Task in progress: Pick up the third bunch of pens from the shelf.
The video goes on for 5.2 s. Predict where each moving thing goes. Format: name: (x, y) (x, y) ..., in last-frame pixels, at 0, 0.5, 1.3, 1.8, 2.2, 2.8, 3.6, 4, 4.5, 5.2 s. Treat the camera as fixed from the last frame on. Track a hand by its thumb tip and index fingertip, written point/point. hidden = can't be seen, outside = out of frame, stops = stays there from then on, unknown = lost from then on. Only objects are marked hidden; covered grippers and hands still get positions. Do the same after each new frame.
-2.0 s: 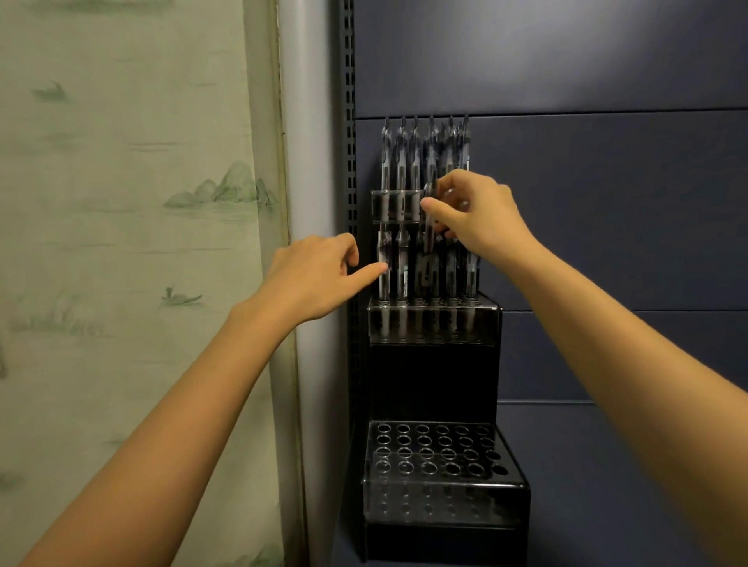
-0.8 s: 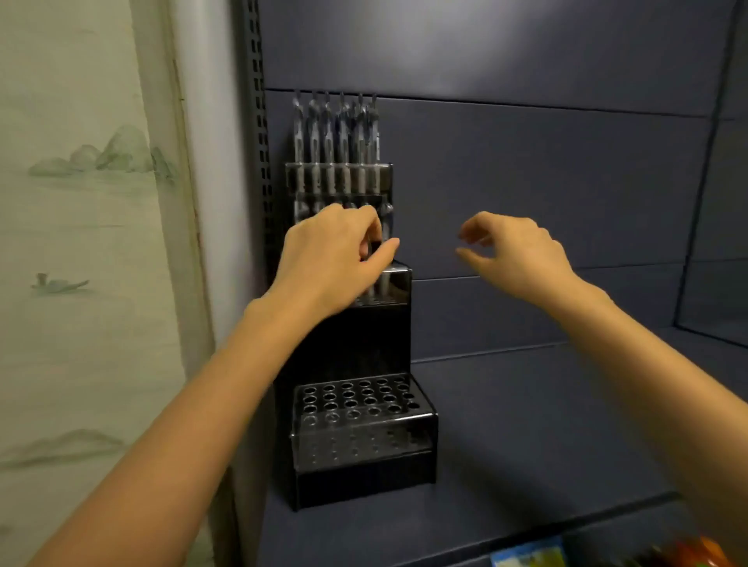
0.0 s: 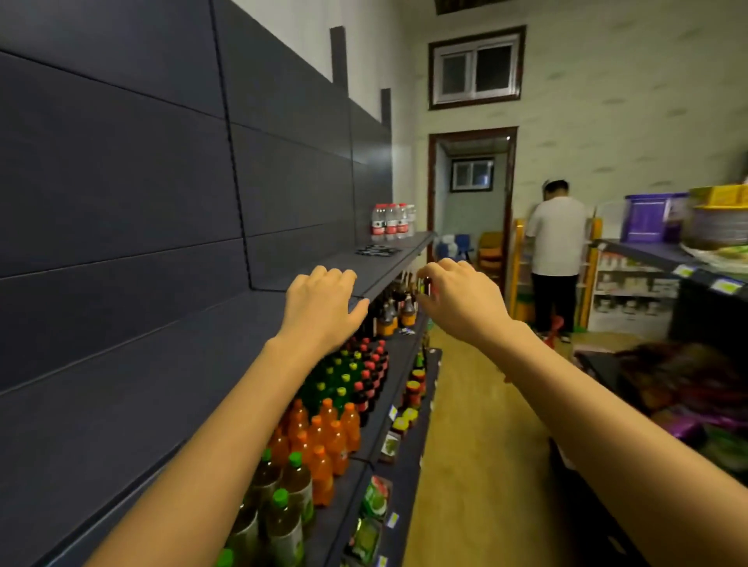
bunch of black and clear pens: hidden hidden hidden hidden (386, 248) (386, 248) (381, 249) (379, 250) (378, 246) (385, 226)
left hand: (370, 289)/(352, 271) (449, 262)/(433, 252) (432, 242)/(422, 238) (421, 238)/(411, 236) (400, 237)/(390, 236) (379, 242)/(369, 242) (380, 246)/(370, 253) (379, 250)/(366, 250) (373, 251)/(374, 248) (378, 234)/(382, 230)
right hand: (415, 289)/(420, 267) (479, 264)/(479, 250) (459, 244)/(458, 236) (445, 238)/(442, 231) (419, 238)/(416, 232) (394, 237)/(388, 232) (390, 232)/(383, 229) stops

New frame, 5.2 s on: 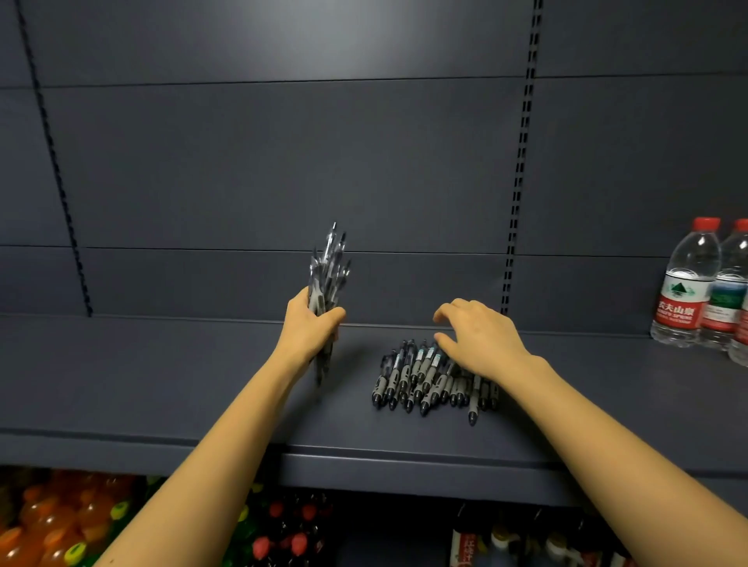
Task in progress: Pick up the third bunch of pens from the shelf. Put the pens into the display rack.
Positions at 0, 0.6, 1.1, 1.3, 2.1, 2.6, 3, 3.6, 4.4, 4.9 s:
bunch of black and clear pens: (326, 298) outside hidden hidden outside outside outside outside outside outside
left hand: (335, 316)/(329, 309) outside unknown
right hand: (432, 325)/(432, 307) (61, 374)/(65, 345) outside outside outside outside outside outside outside outside

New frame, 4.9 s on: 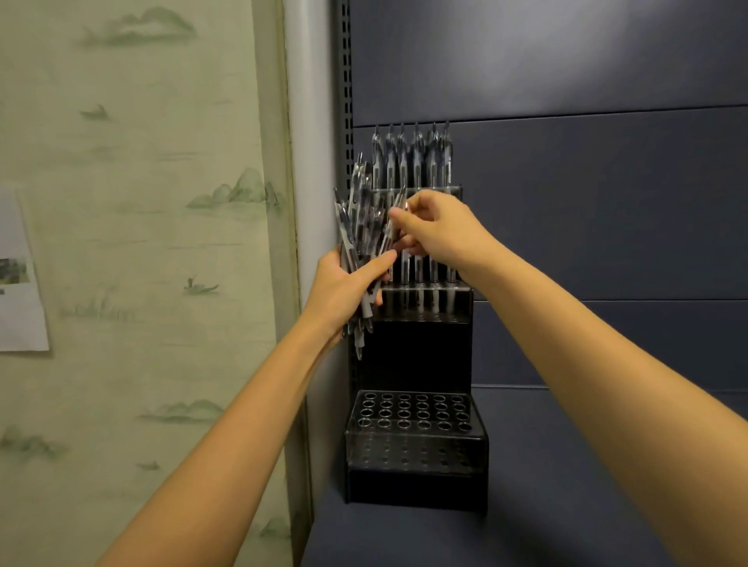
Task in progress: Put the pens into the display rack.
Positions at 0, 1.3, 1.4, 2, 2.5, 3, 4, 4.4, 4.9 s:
bunch of black and clear pens: (361, 257) (341, 246) (339, 247) (351, 255) (353, 261) (359, 262) (357, 258) (355, 239) (338, 241)
black and clear pen: (387, 236) (419, 249) (419, 260) hidden hidden hidden hidden hidden hidden
black and clear pen: hidden hidden hidden hidden (370, 244) (382, 243) (395, 241) (406, 217) (447, 218)
left hand: (392, 250)/(388, 256) (367, 255)/(355, 254) (366, 257)/(354, 255) (374, 268)/(365, 263) (378, 272)/(371, 258) (392, 251)/(377, 256) (375, 261)/(371, 267) (375, 243)/(372, 249) (357, 250)/(350, 249)
right hand: (388, 205)/(394, 218) (408, 227)/(418, 212) (410, 236)/(420, 220) (382, 198)/(378, 206) (370, 211)/(369, 210) (384, 210)/(381, 209) (402, 205)/(396, 202) (421, 179)/(416, 176) (452, 171)/(448, 166)

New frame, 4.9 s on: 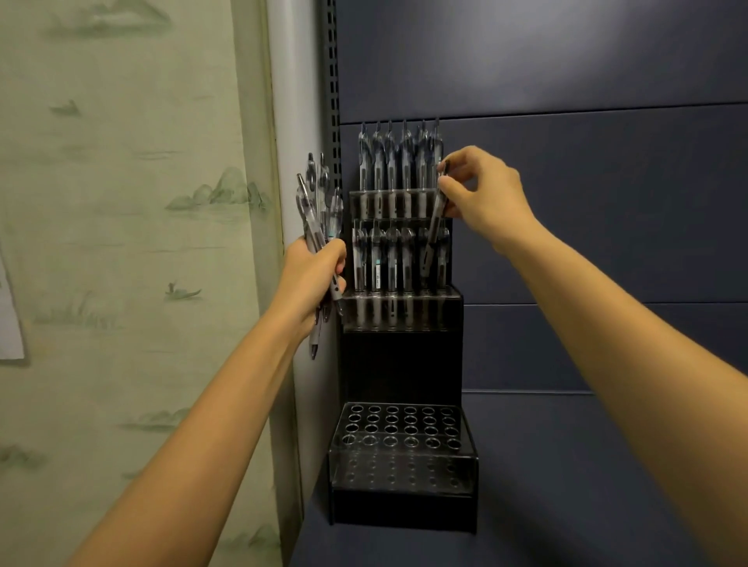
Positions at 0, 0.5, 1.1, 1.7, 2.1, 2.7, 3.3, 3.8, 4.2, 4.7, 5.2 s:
bunch of black and clear pens: (320, 248) (333, 254) (347, 270) (356, 268) (346, 267) (342, 246) (341, 252) (321, 272) (321, 281) (300, 279) (284, 275)
black and clear pen: (436, 222) (425, 238) hidden hidden hidden hidden hidden hidden hidden hidden hidden
black and clear pen: hidden hidden hidden (381, 253) (435, 203) (444, 241) (440, 269) hidden hidden hidden hidden
black and clear pen: hidden hidden hidden hidden hidden hidden hidden hidden (326, 250) (358, 215) (356, 246)
left hand: (342, 256)/(333, 257) (355, 259)/(349, 266) (367, 277)/(358, 283) (382, 272)/(383, 273) (370, 260)/(367, 280) (364, 248)/(363, 260) (365, 254)/(363, 264) (342, 270)/(343, 271) (345, 273)/(350, 272) (330, 264)/(316, 291) (313, 261)/(300, 288)
right hand: (441, 173)/(437, 168) (421, 195)/(424, 188) (410, 197)/(405, 206) (380, 214)/(385, 212) (450, 156)/(451, 148) (440, 202)/(445, 191) (433, 234)/(440, 224) (383, 201)/(379, 199) (318, 218)/(331, 217) (368, 160)/(377, 153) (354, 212)/(363, 207)

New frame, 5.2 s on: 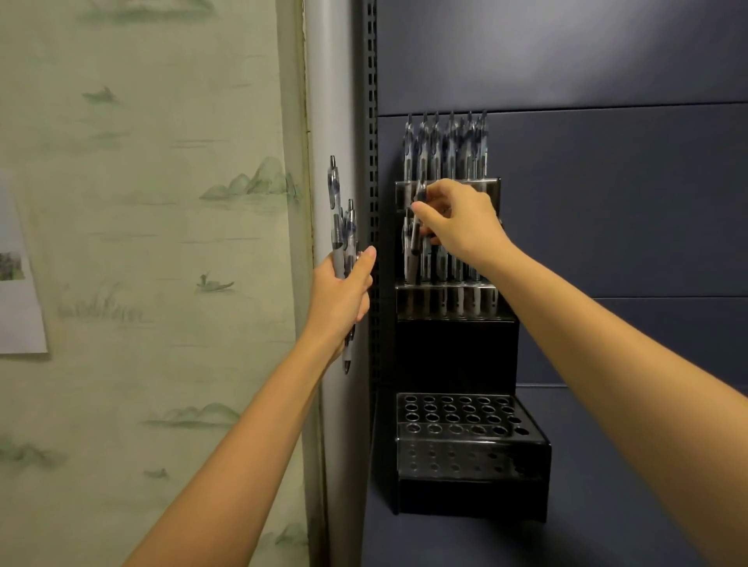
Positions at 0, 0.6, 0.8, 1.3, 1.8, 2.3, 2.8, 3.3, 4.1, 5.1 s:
bunch of black and clear pens: (344, 262) (348, 269) (357, 272) (369, 293) (354, 294) (354, 296) (361, 297) (376, 296) (364, 297) (382, 297)
black and clear pen: (415, 234) (409, 264) hidden hidden hidden hidden hidden hidden hidden hidden
black and clear pen: hidden hidden hidden (374, 205) (438, 214) (430, 242) hidden hidden hidden hidden
black and clear pen: hidden hidden hidden hidden hidden hidden hidden (381, 267) (463, 213) hidden
left hand: (372, 248)/(362, 275) (378, 256)/(369, 282) (386, 256)/(382, 278) (400, 271)/(391, 286) (380, 264)/(366, 291) (381, 265)/(368, 289) (388, 264)/(380, 286) (401, 260)/(402, 275) (388, 251)/(394, 279) (416, 259)/(406, 280)
right hand: (411, 200)/(416, 196) (399, 207)/(408, 206) (376, 195)/(372, 197) (371, 165)/(371, 177) (439, 171)/(446, 159) (422, 210)/(431, 206) (410, 219)/(426, 210) (370, 224)/(376, 240) (469, 156)/(476, 164) (431, 200)/(431, 208)

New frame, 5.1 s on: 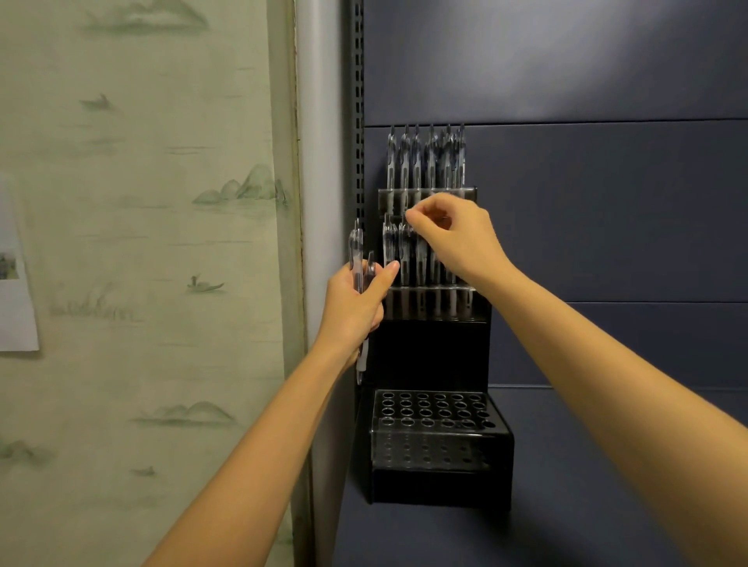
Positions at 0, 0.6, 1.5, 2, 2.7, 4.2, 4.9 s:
bunch of black and clear pens: (360, 297) (370, 298) (363, 303) (364, 303) (377, 304) hidden hidden
black and clear pen: hidden (367, 267) (443, 224) (438, 261) hidden hidden hidden
left hand: (392, 262)/(382, 281) (399, 264)/(394, 277) (389, 258)/(377, 271) (391, 258)/(377, 271) (405, 259)/(394, 269) (397, 296)/(367, 282) (390, 303)/(358, 287)
right hand: (406, 207)/(407, 214) (361, 231)/(365, 239) (443, 179)/(448, 180) (431, 219)/(438, 223) (405, 210)/(404, 223) (463, 195)/(461, 190) (459, 208)/(457, 206)

